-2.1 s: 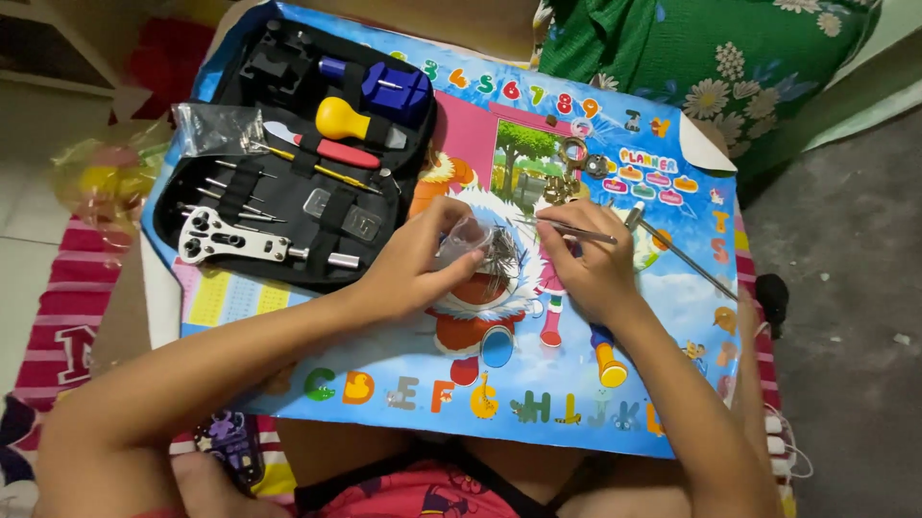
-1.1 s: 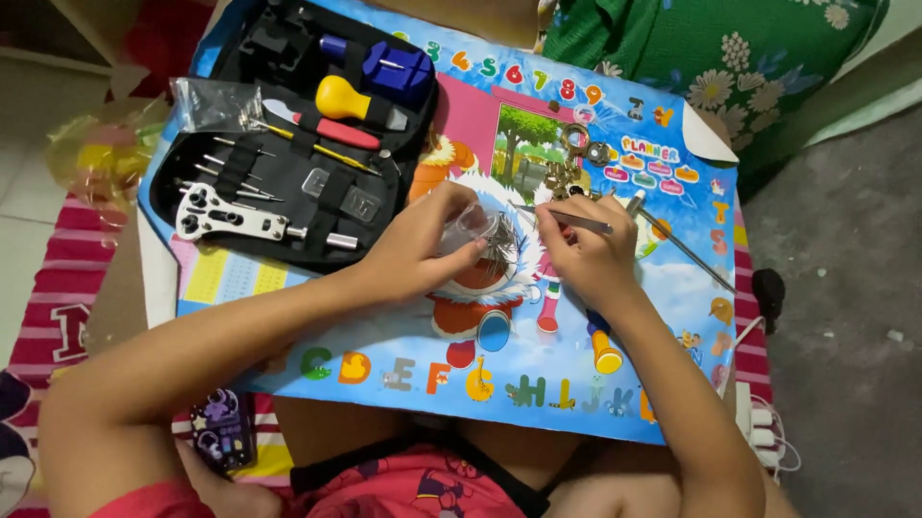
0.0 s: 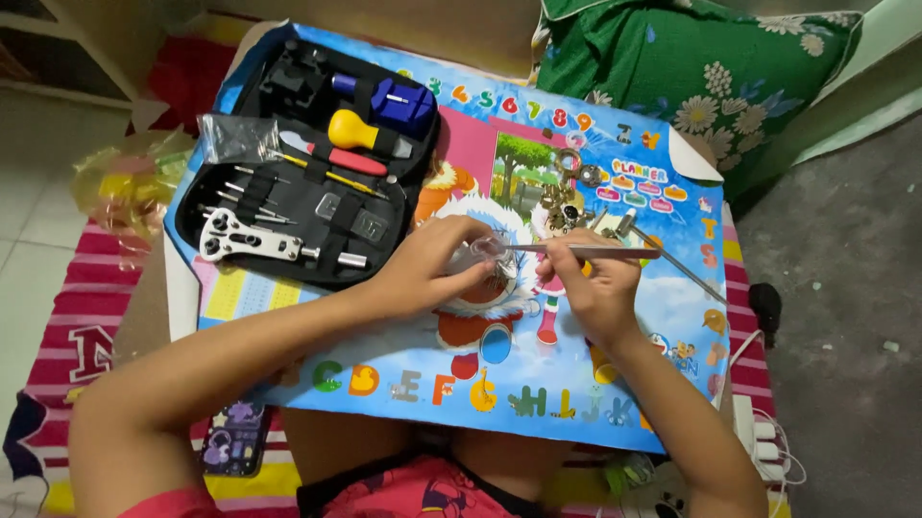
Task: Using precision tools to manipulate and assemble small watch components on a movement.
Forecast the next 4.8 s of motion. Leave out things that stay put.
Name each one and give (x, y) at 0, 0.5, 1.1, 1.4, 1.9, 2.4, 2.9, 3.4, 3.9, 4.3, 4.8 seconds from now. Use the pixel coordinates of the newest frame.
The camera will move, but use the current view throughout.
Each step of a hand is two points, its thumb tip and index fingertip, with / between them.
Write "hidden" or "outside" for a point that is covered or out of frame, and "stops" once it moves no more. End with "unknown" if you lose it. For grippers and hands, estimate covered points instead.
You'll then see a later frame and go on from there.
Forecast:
metal tweezers: (583, 250) (564, 258) (564, 264) (565, 267) (562, 272) (549, 283) (549, 271) (559, 280) (566, 270) (584, 235) (590, 233)
small clear plastic container: (477, 255) (480, 264) (482, 275) (490, 279) (487, 280) (480, 284) (486, 284) (484, 288) (481, 279) (491, 277) (475, 267)
left hand: (494, 266)/(496, 238) (494, 272)/(499, 249) (499, 295)/(510, 257) (496, 292)/(511, 255) (490, 297)/(508, 260) (491, 301)/(506, 268) (487, 301)/(502, 265) (491, 291)/(499, 271) (494, 289)/(499, 258) (489, 298)/(499, 258) (493, 293)/(501, 251)
right hand: (544, 242)/(535, 264) (521, 251)/(516, 263) (511, 262)/(509, 264) (515, 271)/(515, 272) (514, 271)/(520, 284) (502, 276)/(509, 286) (505, 267)/(519, 285) (505, 268)/(519, 299) (522, 270)/(533, 303) (553, 223)/(574, 252) (563, 222)/(574, 252)

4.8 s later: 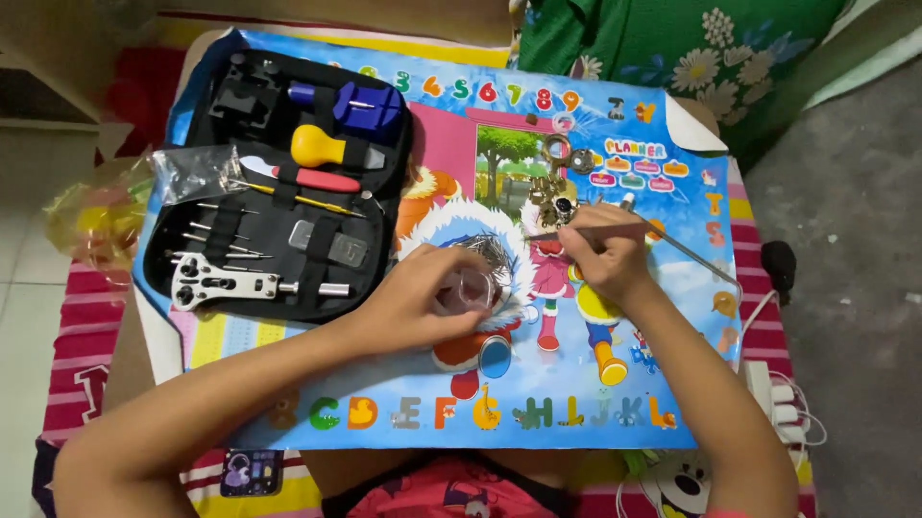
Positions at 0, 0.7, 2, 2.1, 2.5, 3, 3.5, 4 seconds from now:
metal tweezers: (586, 233) (596, 248) (578, 266) (580, 262) (627, 271) (612, 315) (605, 311) (584, 253)
right hand: (557, 225)/(571, 254) (565, 236)/(586, 265) (550, 244)/(581, 276) (553, 242)/(581, 276) (594, 251)/(586, 299) (573, 295)/(564, 339) (566, 288)/(561, 334) (548, 244)/(586, 279)

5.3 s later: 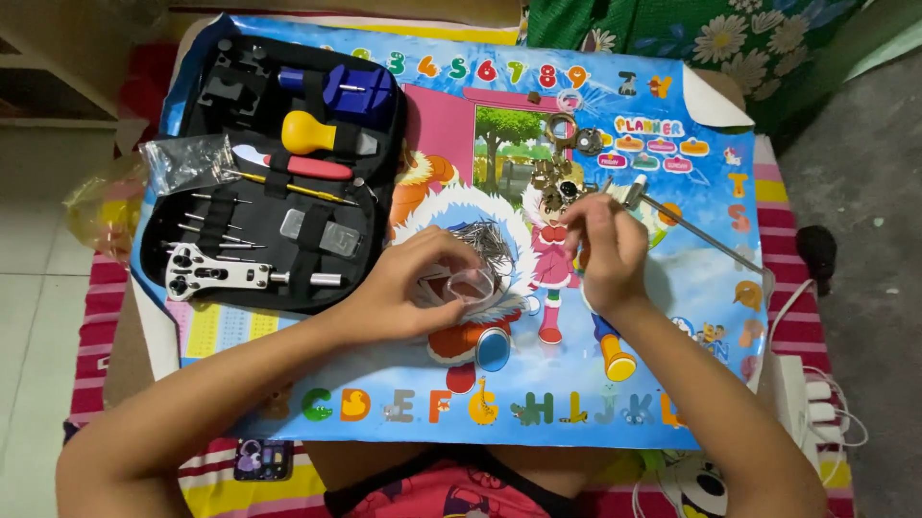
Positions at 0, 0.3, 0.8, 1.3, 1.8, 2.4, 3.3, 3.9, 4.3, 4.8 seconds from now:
metal tweezers: (599, 227) (632, 202) (630, 197) (647, 198) (616, 180) (588, 239) (557, 248) (631, 340) (583, 329) (602, 270)
small clear plastic container: (458, 286) (459, 279) (461, 278) (459, 290) (456, 280) (448, 271) (450, 280) (464, 321) stops
left hand: (470, 304)/(477, 269) (470, 292)/(479, 257) (469, 292)/(479, 255) (473, 310)/(479, 274) (475, 298)/(476, 263) (465, 288)/(464, 255) (466, 293)/(472, 259) (473, 337)/(479, 308) (471, 339)/(480, 314) (468, 337)/(474, 313)
right hand: (595, 203)/(561, 225) (595, 217)/(565, 225) (581, 190)/(552, 196) (583, 176)/(571, 177) (573, 178)/(568, 192) (527, 226)/(533, 244) (511, 239)/(541, 261) (541, 336)/(557, 346) (504, 322)/(527, 337) (521, 258)/(555, 281)

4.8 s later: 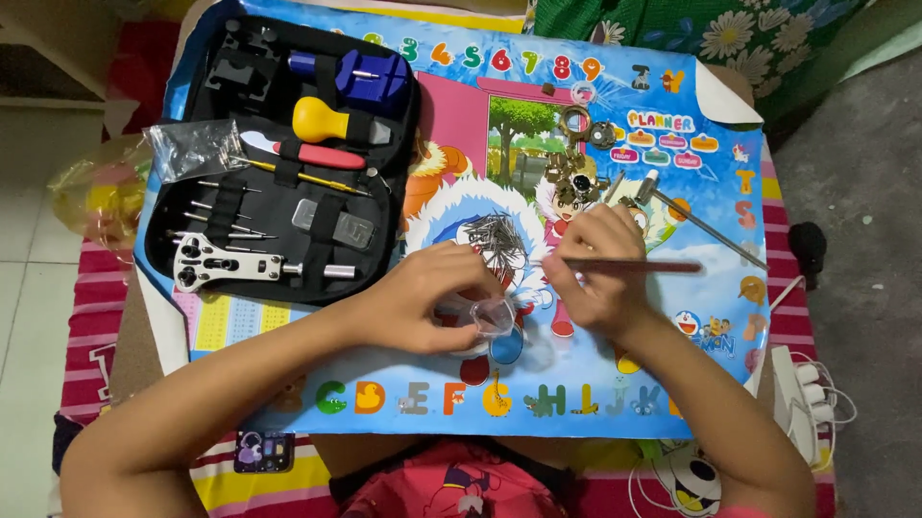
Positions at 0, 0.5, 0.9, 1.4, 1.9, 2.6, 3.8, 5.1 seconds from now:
metal tweezers: (622, 265) (576, 233) (598, 225) (590, 240) (586, 242) (580, 249) (583, 239) (631, 307)
small clear plastic container: (483, 315) (485, 320) (483, 324) (486, 322) (478, 298) (479, 304) (477, 301) (479, 293)
left hand: (491, 331)/(496, 307) (497, 344)/(498, 306) (495, 347)/(499, 311) (493, 346)/(498, 310) (488, 318)/(492, 289) (487, 324)/(497, 289) (486, 319)/(497, 287) (488, 312)/(498, 281)
right hand: (542, 253)/(573, 275) (547, 231)/(569, 250) (557, 229)/(576, 257) (552, 241)/(572, 262) (549, 240)/(565, 256) (547, 240)/(561, 255) (549, 232)/(565, 252) (582, 295)/(562, 293)

